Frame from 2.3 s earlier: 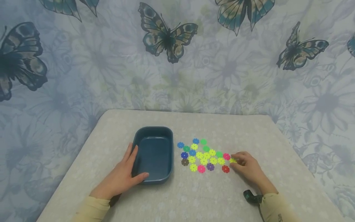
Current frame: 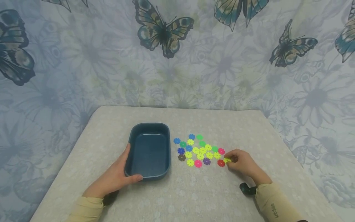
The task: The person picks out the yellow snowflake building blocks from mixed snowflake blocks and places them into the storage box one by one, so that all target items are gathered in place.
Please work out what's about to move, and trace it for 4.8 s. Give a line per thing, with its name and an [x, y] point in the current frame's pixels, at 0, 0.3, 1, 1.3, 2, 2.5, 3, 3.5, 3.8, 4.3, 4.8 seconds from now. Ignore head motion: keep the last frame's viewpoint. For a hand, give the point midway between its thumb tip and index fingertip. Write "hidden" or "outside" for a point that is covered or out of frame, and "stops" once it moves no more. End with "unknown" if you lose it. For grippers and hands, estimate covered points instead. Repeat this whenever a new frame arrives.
yellow snowflake block: [227, 160] [226, 157] [169, 126] [143, 129] [141, 143] [143, 141] stops
right hand: [222, 160] [220, 156] [164, 127] [140, 128] [137, 143] [134, 134] [172, 129] [187, 155] [183, 162] [184, 165] [183, 166]

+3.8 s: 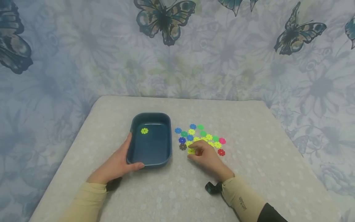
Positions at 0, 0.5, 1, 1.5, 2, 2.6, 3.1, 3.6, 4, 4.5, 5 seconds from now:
yellow snowflake block: [191, 152] [189, 153] [189, 154] [189, 155] [189, 155] [189, 157] [189, 157] [184, 146] [156, 128] [134, 135] [141, 141]
right hand: [184, 152] [184, 156] [183, 156] [183, 156] [184, 156] [183, 158] [183, 159] [178, 147] [151, 129] [131, 134] [137, 141]

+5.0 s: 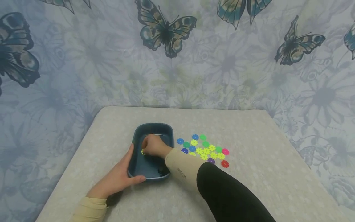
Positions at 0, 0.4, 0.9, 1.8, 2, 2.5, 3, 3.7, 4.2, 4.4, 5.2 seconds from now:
right hand: [139, 152] [137, 154] [138, 151] [184, 141] [186, 152] [185, 157] [185, 158] stops

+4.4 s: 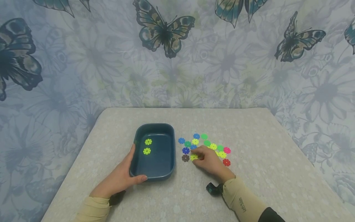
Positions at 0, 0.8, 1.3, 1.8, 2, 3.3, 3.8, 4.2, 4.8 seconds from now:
yellow snowflake block: [194, 157] [195, 158] [196, 158] [196, 151] [196, 150] [193, 128] [158, 124] [151, 126] hidden
right hand: [187, 156] [189, 159] [189, 159] [190, 152] [190, 151] [186, 129] [152, 124] [145, 127] [150, 140]

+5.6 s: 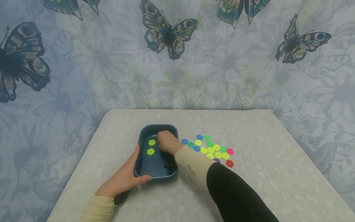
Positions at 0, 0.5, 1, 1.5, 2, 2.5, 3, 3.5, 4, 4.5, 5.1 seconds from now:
right hand: [155, 144] [153, 142] [168, 125] [195, 144] [199, 149] [204, 155] [204, 156] [203, 157] [203, 157] [201, 156] [200, 155]

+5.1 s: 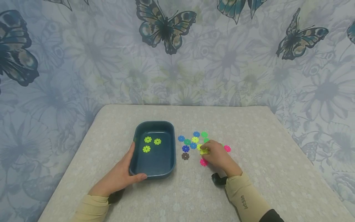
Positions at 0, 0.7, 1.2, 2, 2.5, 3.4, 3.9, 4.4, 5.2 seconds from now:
yellow snowflake block: [204, 151] [204, 144] [213, 128] [166, 125] [149, 136] hidden hidden [156, 150] [156, 150]
right hand: [197, 153] [197, 145] [206, 130] [159, 126] [141, 136] [152, 150] [151, 151] [150, 142] [194, 141]

